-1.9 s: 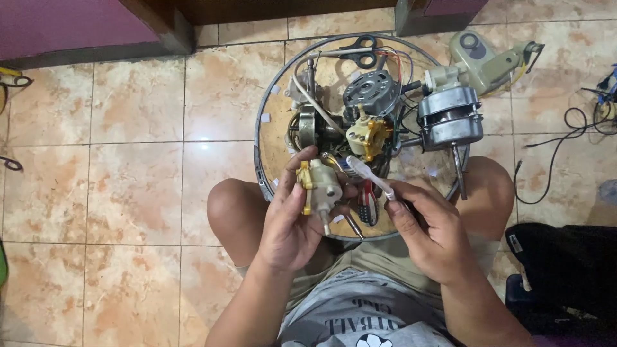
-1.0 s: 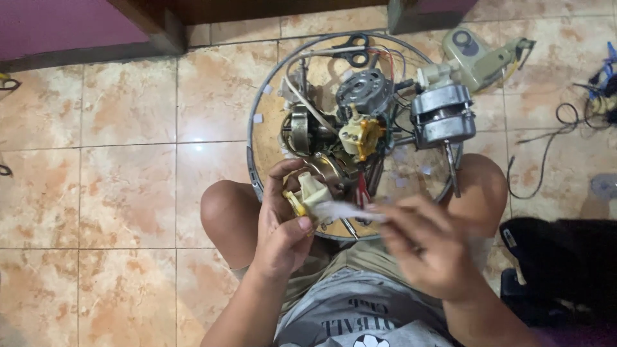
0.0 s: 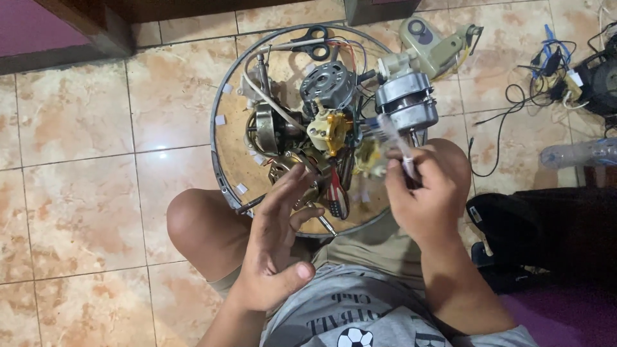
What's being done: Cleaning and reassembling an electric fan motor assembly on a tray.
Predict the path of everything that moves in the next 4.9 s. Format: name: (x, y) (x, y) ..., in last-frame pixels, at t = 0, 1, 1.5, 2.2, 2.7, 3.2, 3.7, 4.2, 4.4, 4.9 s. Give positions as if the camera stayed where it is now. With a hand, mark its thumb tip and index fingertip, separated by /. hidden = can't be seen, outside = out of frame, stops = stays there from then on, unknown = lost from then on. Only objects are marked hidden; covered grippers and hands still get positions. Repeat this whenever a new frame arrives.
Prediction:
white toothbrush with blue bristles: (400, 147) (389, 129) (363, 107) (326, 111) (338, 116) (358, 108) (398, 113) (378, 135) (372, 158) (344, 119)
cream gearbox with yellow trim: (371, 157) (352, 154) stops
white plastic gearbox: (254, 86) (254, 86) (254, 86) (254, 86) (254, 90) (238, 93) (200, 120) (287, 139) (293, 140) (264, 140)
left hand: (311, 267)/(296, 186) (247, 231)/(230, 206) (261, 184)/(254, 157) (243, 140)/(234, 117) (262, 89)/(243, 79) (256, 98)/(231, 71) (211, 133)/(169, 97) (289, 158)/(258, 95) (302, 198)/(285, 109) (230, 142)/(251, 104)
right hand: (394, 162)/(393, 157) (375, 167)/(373, 139) (358, 141)/(365, 121) (316, 143)/(335, 109) (328, 155)/(337, 111) (341, 143)/(357, 104) (361, 134)/(371, 112) (315, 133)/(318, 123) (320, 131)/(315, 120) (369, 133)/(348, 121)

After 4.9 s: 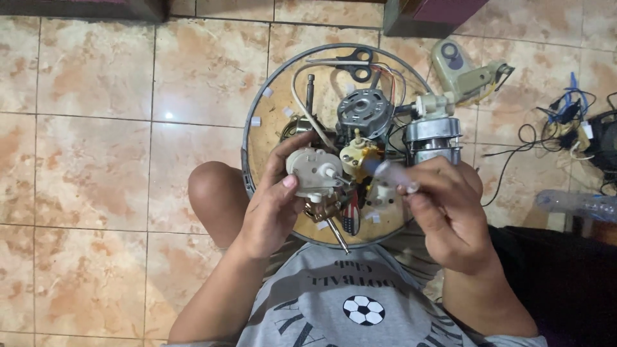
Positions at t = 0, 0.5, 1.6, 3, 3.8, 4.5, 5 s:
white toothbrush with blue bristles: (395, 175) (352, 192) (336, 192) (350, 185) (368, 168) (350, 178) (346, 187)
white plastic gearbox: (314, 173) (319, 176) (315, 170) (306, 179) (311, 164) (306, 168) (308, 161)
left hand: (291, 180)/(306, 136) (301, 180)/(312, 145) (282, 175)/(297, 139) (285, 172)/(293, 132) (295, 169)/(303, 134) (303, 182)/(292, 140) (294, 174)/(292, 135)
right hand: (417, 195)/(399, 177) (384, 197)/(373, 185) (366, 195)/(361, 180) (377, 196)/(373, 177) (388, 184)/(387, 165) (383, 188)/(384, 170) (380, 190)/(379, 176)

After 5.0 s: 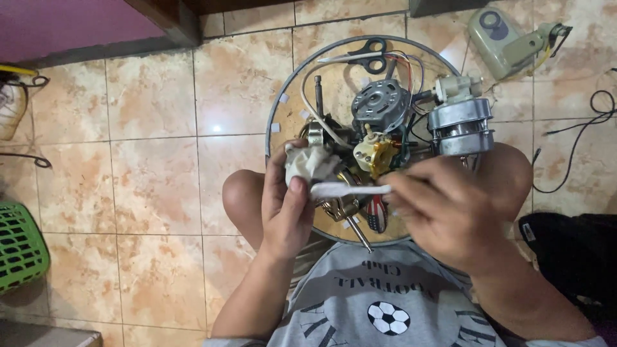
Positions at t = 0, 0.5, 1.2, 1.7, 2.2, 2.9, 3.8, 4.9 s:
white toothbrush with blue bristles: (355, 190) (376, 181) (383, 173) (420, 170) (372, 169) (396, 155) (391, 160) (364, 172)
white plastic gearbox: (311, 168) (312, 177) (316, 184) (311, 183) (321, 183) (319, 191) (323, 187) (332, 209)
left hand: (300, 181)/(298, 143) (326, 205)/(297, 151) (337, 205)/(302, 168) (308, 202)/(296, 158) (308, 190)/(309, 150) (288, 184)/(316, 155) (277, 170)/(332, 150) (297, 182)/(330, 173)
right hand: (391, 191)/(388, 177) (405, 184)/(406, 171) (412, 177)/(413, 164) (442, 188)/(438, 166) (405, 180)/(398, 162) (419, 166)/(420, 158) (413, 172)/(405, 161) (395, 178)/(389, 162)

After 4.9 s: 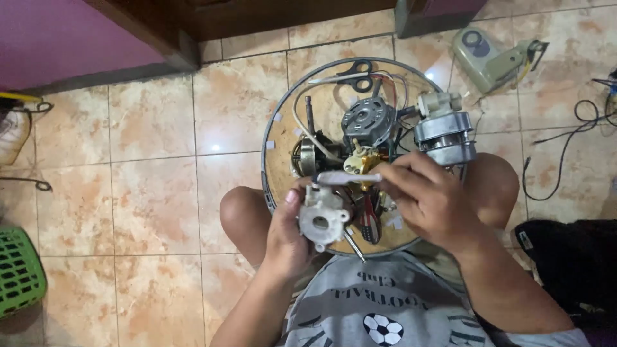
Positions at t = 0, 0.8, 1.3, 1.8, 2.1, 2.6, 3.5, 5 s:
white toothbrush with blue bristles: (352, 178) (371, 173) (372, 169) (350, 182) (346, 186) (368, 173) (385, 173) (368, 197)
white plastic gearbox: (323, 216) (326, 206) (317, 224) (310, 230) (305, 230) (324, 195) (342, 189) (337, 179)
left hand: (289, 190)/(320, 181) (286, 176)/(330, 170) (299, 178)/(332, 206) (307, 180)/(326, 210) (306, 191)/(324, 216) (291, 179)/(324, 169) (345, 224)/(327, 162) (357, 212)/(320, 160)
right hand: (382, 183)/(374, 169) (391, 179)/(381, 170) (394, 175)/(385, 163) (378, 183)/(367, 173) (373, 186)/(362, 173) (375, 197)/(371, 178) (356, 220)/(359, 156) (358, 201)/(352, 181)

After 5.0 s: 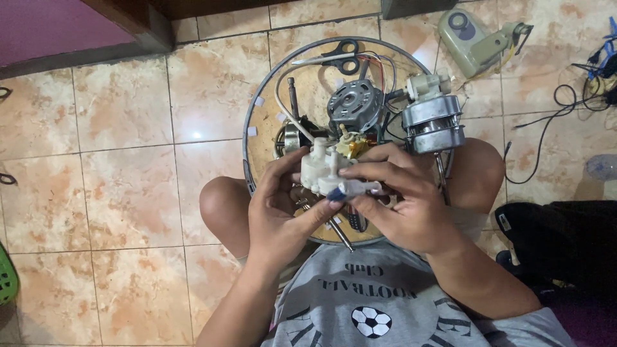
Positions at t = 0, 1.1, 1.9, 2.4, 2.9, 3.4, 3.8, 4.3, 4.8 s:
white toothbrush with blue bristles: (359, 189) (382, 174) (392, 159) (398, 172) (370, 210) (377, 202) (372, 206) (369, 206) (394, 194)
white plastic gearbox: (326, 171) (323, 174) (325, 167) (319, 184) (329, 190) (332, 190) (332, 190) (328, 186) (319, 176)
left hand: (346, 204)/(307, 150) (320, 188)/(295, 167) (311, 186)/(298, 174) (331, 213)/(300, 170) (341, 221)/(328, 165) (339, 224)/(330, 169) (339, 224)/(332, 169) (335, 218)/(325, 173) (321, 199)/(307, 162)
right hand: (348, 194)/(343, 172) (352, 191)/(353, 154) (333, 200)/(350, 147) (353, 204)/(365, 154) (362, 213)/(348, 159) (365, 224)/(350, 159) (360, 219)/(351, 158) (351, 212)/(348, 157) (347, 208)/(351, 157)

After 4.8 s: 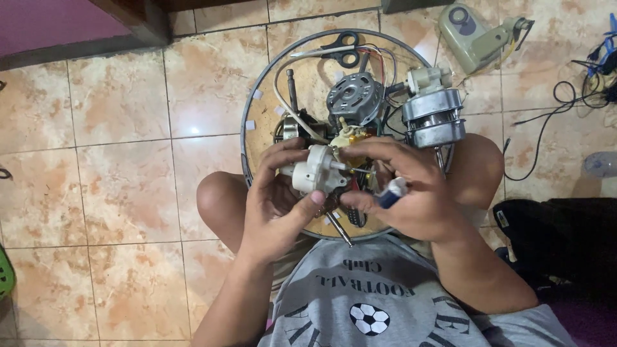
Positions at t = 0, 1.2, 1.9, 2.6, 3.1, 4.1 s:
white toothbrush with blue bristles: (394, 190) (424, 152) (425, 164) (413, 193) (385, 180) (350, 183)
white plastic gearbox: (317, 173) (331, 177) (332, 176) (328, 170) (314, 170) (307, 185)
left hand: (320, 196)/(305, 158) (307, 185)/(321, 153) (326, 196)/(321, 158) (319, 194)/(307, 152) (317, 199)/(301, 150) (307, 215)/(295, 164)
right hand: (346, 205)/(350, 153) (363, 178)/(358, 160) (367, 184)/(362, 165) (353, 192)/(354, 166) (370, 203)/(368, 143) (366, 181)/(370, 163)

